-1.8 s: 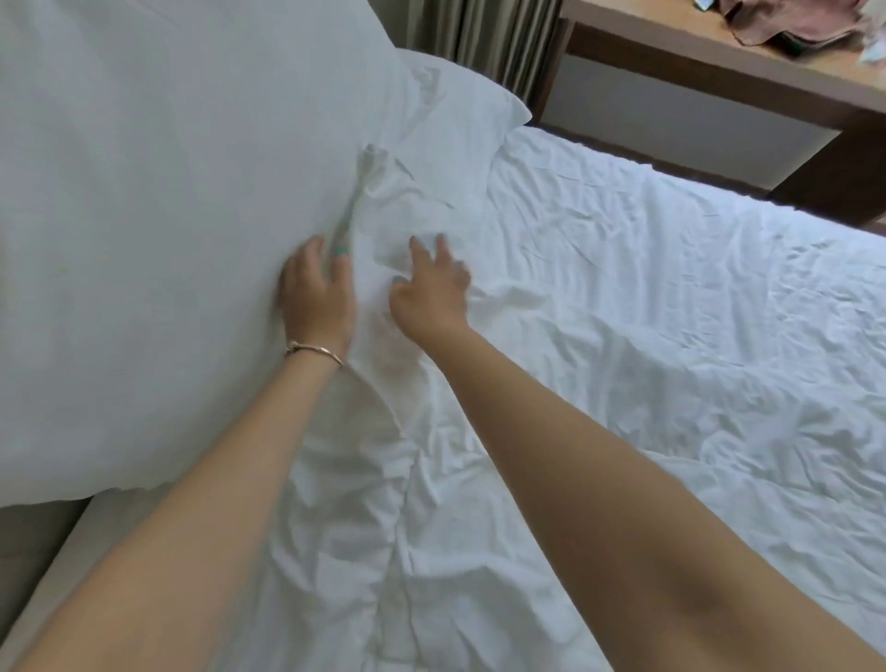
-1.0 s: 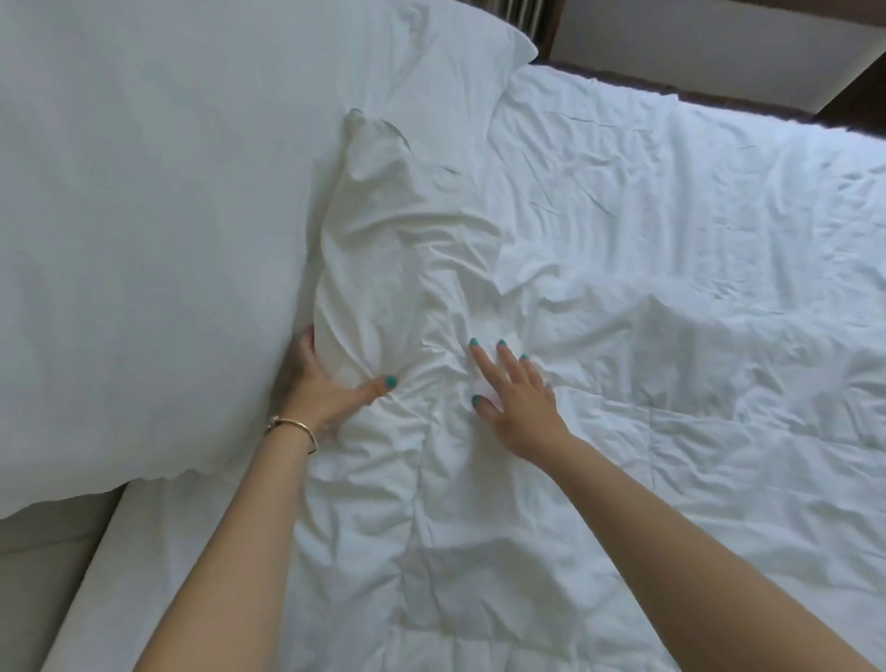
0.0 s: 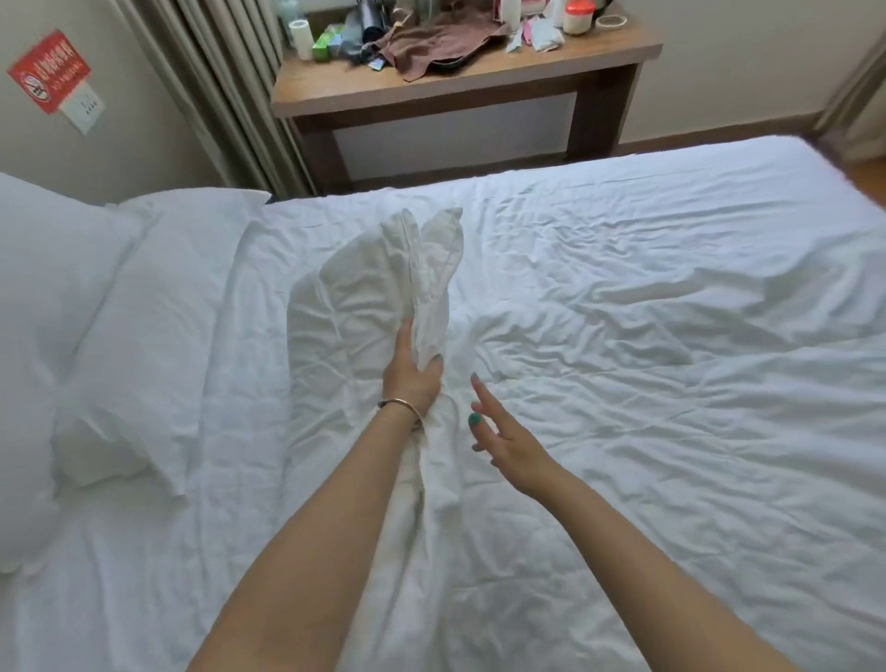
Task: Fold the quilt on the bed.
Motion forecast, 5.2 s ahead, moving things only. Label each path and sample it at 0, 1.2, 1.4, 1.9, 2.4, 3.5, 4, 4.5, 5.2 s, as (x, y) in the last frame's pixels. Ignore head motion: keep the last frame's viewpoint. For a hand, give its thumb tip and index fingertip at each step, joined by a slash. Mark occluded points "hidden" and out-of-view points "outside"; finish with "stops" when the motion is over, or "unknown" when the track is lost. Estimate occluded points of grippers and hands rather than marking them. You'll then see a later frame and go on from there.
white quilt: (609, 430) (555, 435) (571, 446) (611, 453) (631, 449) (560, 426) (579, 441) (646, 438) (638, 448)
left hand: (437, 356)/(407, 313) (486, 398)/(459, 361) (524, 378)/(493, 329) (496, 347)/(480, 309) (589, 333)/(575, 300) (525, 479)/(502, 436) (524, 476)/(502, 436) (571, 533)/(528, 498) (645, 607)/(570, 534)
right hand: (466, 412)/(472, 373) (459, 484)/(502, 408) (464, 489)/(503, 414) (529, 506)/(547, 434) (651, 505)/(634, 450) (567, 518)/(596, 493) (570, 514)/(598, 487) (613, 542)/(606, 495) (673, 571)/(660, 527)

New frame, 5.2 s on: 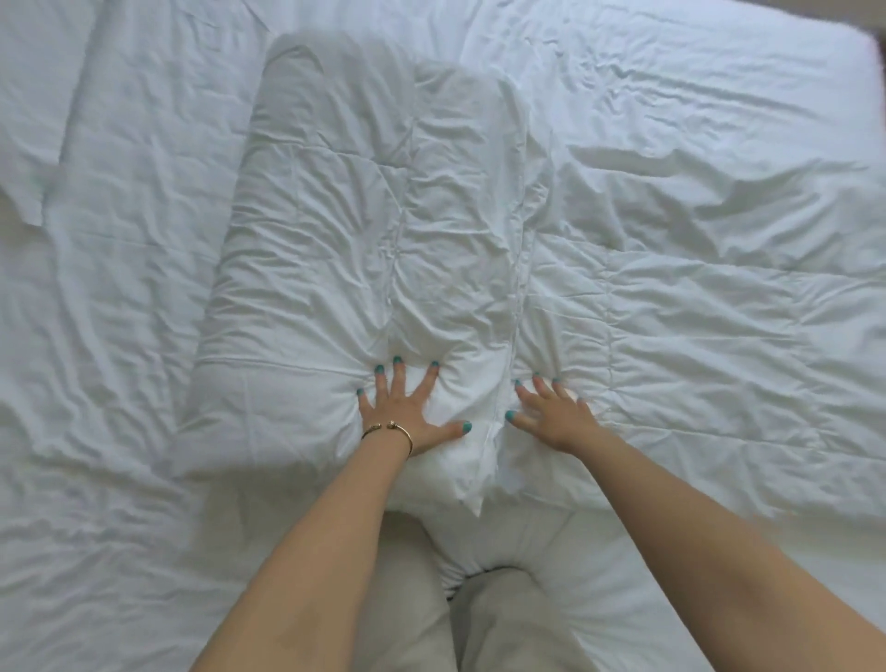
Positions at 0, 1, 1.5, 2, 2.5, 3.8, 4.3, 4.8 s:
white quilt: (526, 305) (527, 320) (527, 320) (527, 320) (824, 329) (848, 329) (797, 330) (748, 359)
left hand: (468, 428)/(432, 361) (499, 404)/(475, 349) (748, 417)/(727, 368) outside outside outside (798, 386)/(762, 319) (737, 326)/(726, 302)
right hand: (509, 413)/(519, 380) (533, 408)/(571, 387) (781, 419)/(789, 383) outside outside outside outside outside

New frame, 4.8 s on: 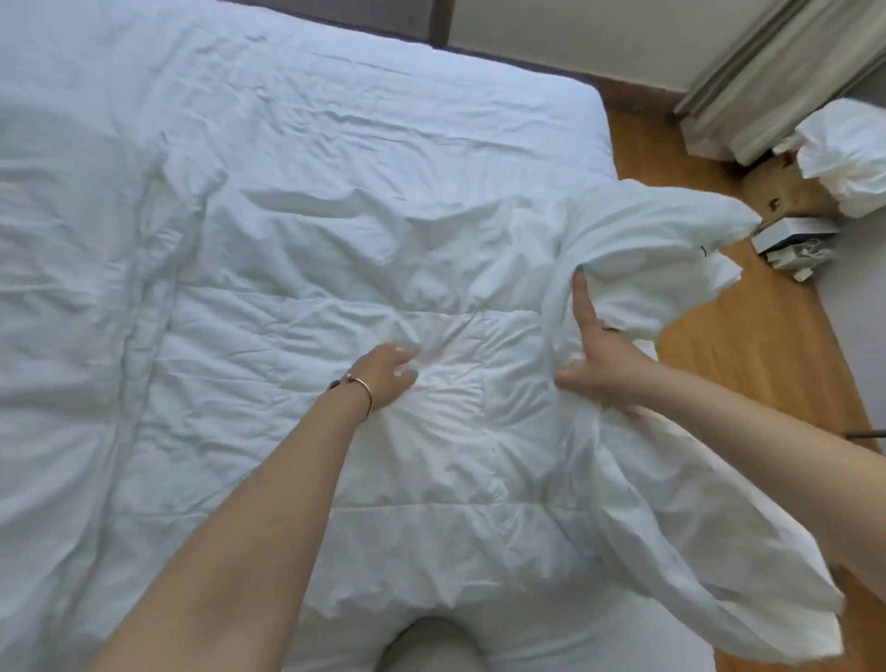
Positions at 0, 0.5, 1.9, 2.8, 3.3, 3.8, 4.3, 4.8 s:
white quilt: (374, 416) (160, 375) (173, 361) (226, 347) (208, 368) (196, 386) (31, 413) outside
left hand: (413, 371)/(414, 344) (214, 406)/(230, 364) (245, 430)/(264, 384) (294, 420)/(272, 376) (287, 424)/(270, 377) (346, 457)/(330, 407) (35, 443)/(25, 383) outside
right hand: (551, 370)/(584, 264) (277, 390)/(294, 294) (271, 422)/(312, 390) (342, 399)/(391, 355) (376, 397)/(405, 361) (450, 406)/(515, 342) (100, 349)/(138, 166) outside

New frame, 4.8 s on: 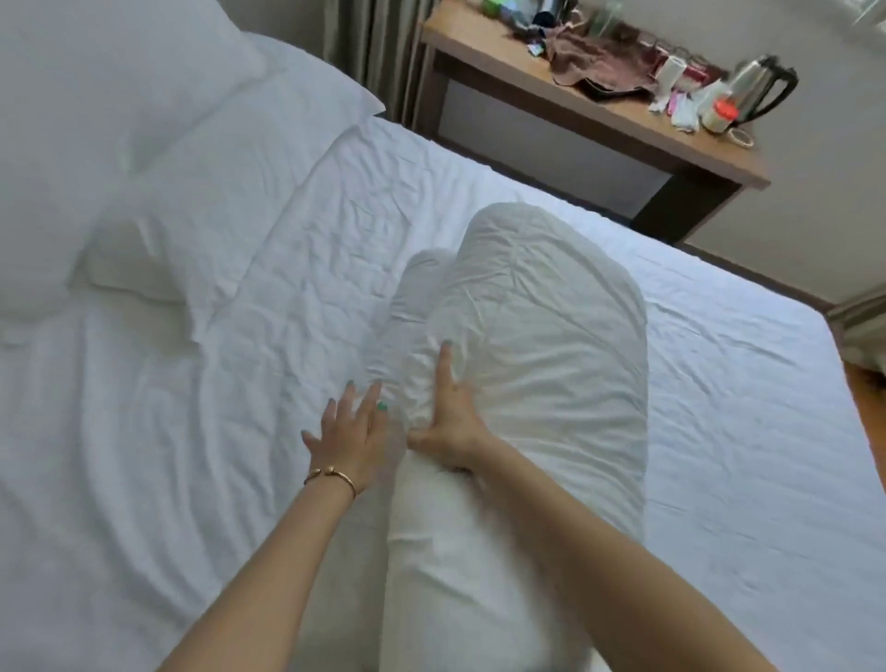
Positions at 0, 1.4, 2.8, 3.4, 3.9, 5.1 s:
white quilt: (505, 430) (472, 400) (505, 414) (494, 429) (481, 423) outside
left hand: (380, 411)/(377, 383) (442, 392)/(419, 360) (440, 489)/(400, 453) (445, 416)/(404, 389) (434, 400)/(385, 340) outside
right hand: (397, 434)/(446, 340) (414, 302)/(421, 266) (465, 476)/(502, 425) (507, 440)/(543, 411) (539, 443)/(616, 428) outside/(580, 602)

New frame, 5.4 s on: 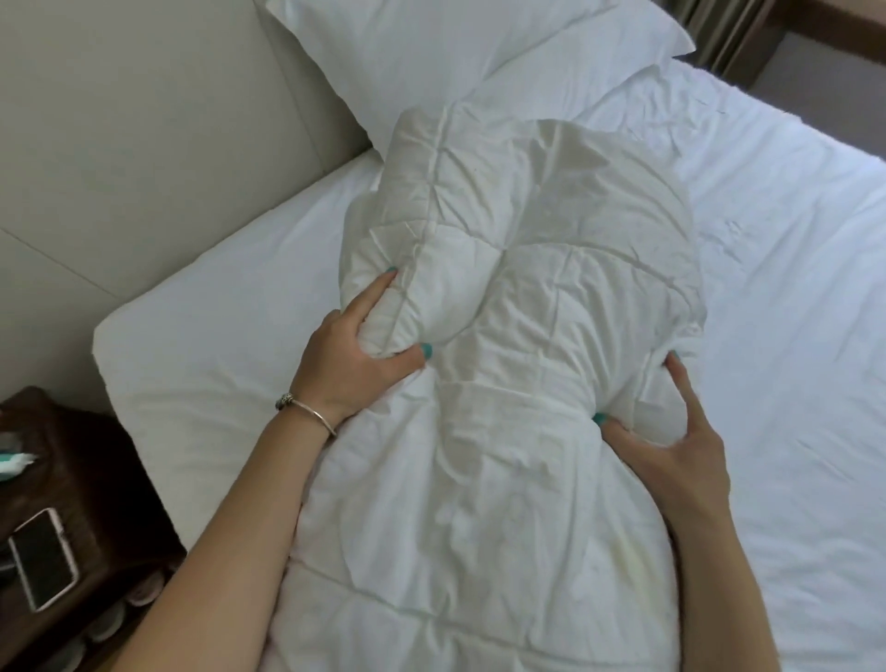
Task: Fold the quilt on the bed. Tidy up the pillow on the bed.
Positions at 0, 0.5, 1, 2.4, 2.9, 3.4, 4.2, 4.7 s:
white quilt: (505, 395) (282, 475) (266, 580) (286, 291) (313, 324) (299, 330) (366, 293) (366, 293)
white pillow: (422, 49) (422, 49) (422, 49) (422, 49) (422, 49) (422, 49) (422, 49) (408, 9)
left hand: (432, 352)/(394, 266) outside outside (90, 160)/(107, 107) (187, 206)/(207, 178) (196, 243)/(199, 213) (307, 148)/(306, 131) (315, 171)/(311, 152)
right hand: (604, 417)/(675, 345) (151, 617)/(215, 549) outside (138, 248)/(201, 211) (218, 281)/(279, 277) (209, 268)/(243, 244) (322, 141)/(352, 111) (329, 106)/(378, 71)

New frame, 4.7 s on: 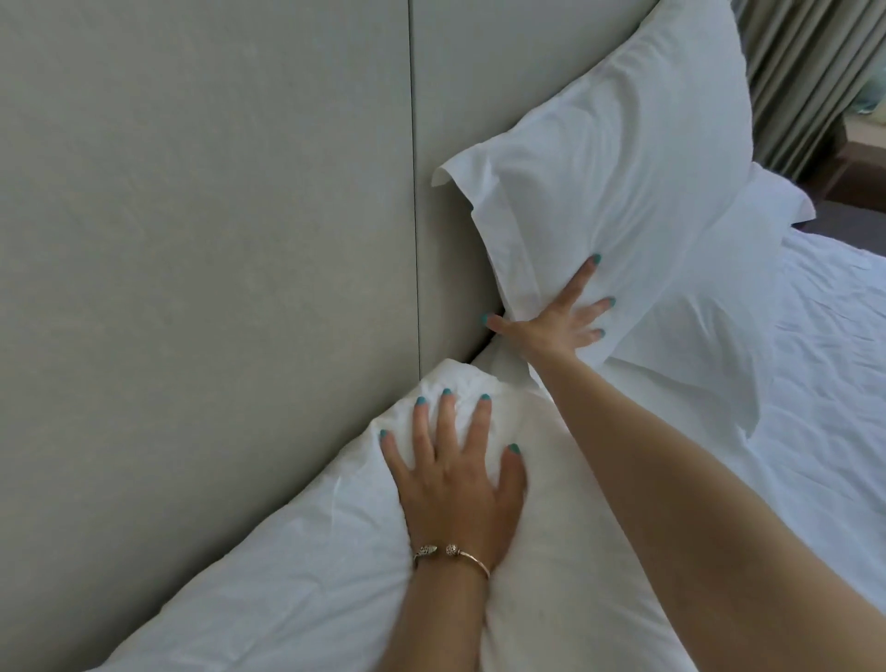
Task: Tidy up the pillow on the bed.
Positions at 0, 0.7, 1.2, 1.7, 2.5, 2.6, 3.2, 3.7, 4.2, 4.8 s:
white pillow: (609, 173) (722, 108) hidden hidden hidden hidden hidden hidden hidden hidden
left hand: (508, 453)/(481, 407) (522, 448)/(482, 379) unknown
right hand: (486, 315)/(596, 260) (737, 171)/(764, 73) unknown

